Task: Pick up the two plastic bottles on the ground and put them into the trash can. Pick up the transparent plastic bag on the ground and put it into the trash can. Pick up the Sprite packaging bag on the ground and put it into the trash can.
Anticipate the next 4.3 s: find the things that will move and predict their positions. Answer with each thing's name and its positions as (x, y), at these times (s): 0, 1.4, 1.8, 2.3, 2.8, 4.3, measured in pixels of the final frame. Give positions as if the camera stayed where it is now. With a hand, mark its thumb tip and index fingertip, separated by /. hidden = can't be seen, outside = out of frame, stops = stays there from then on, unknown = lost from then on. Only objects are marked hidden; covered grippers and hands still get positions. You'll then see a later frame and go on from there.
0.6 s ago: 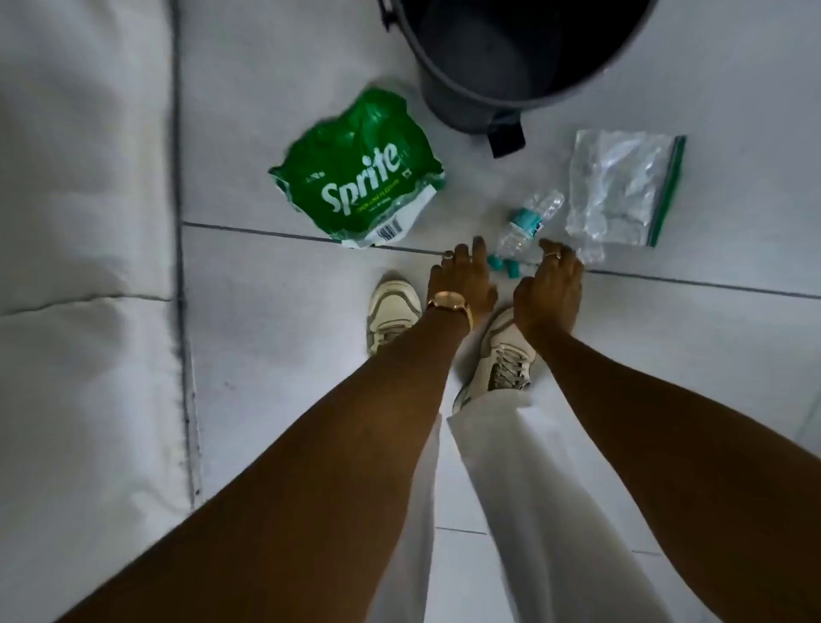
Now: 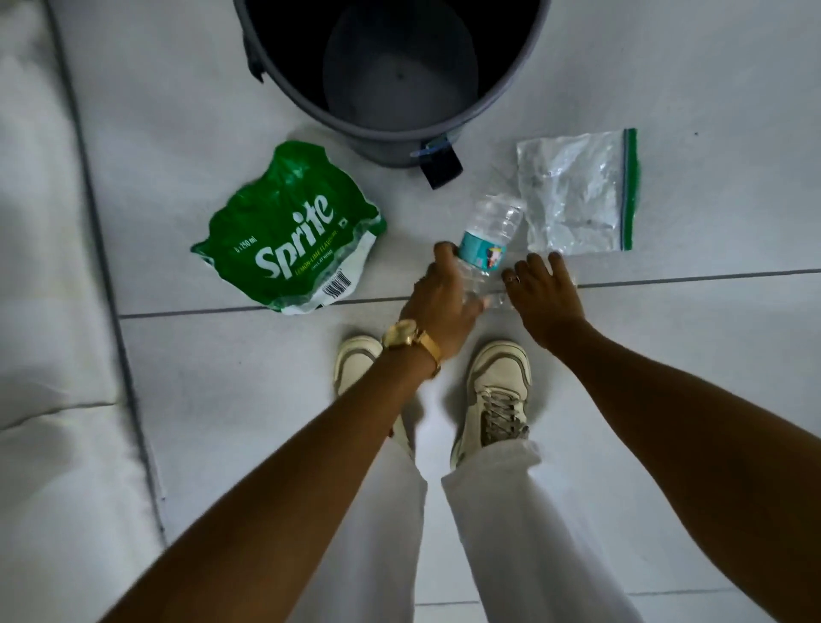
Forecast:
clear plastic bottle with teal label: (484, 247) (369, 44) (369, 44) (369, 44) hidden hidden
clear plastic bottle with teal label: (511, 299) (387, 105) (387, 105) (387, 105) hidden hidden
transparent zip bag with green seal: (576, 191) (576, 191) (559, 189) (645, 89) (375, 26) outside
green Sprite packaging bag: (293, 231) (293, 231) (293, 231) (293, 231) (293, 231) (72, 169)
left hand: (488, 296)/(458, 250) (597, 178)/(585, 128) (548, 212)/(510, 198) (600, 132)/(573, 70) (354, 52)/(349, 33) (86, 248)/outside
right hand: (526, 302)/(514, 262) (573, 205)/(620, 200) (598, 226)/(625, 228) (685, 160)/(681, 165) (455, 6)/outside (202, 234)/(268, 134)

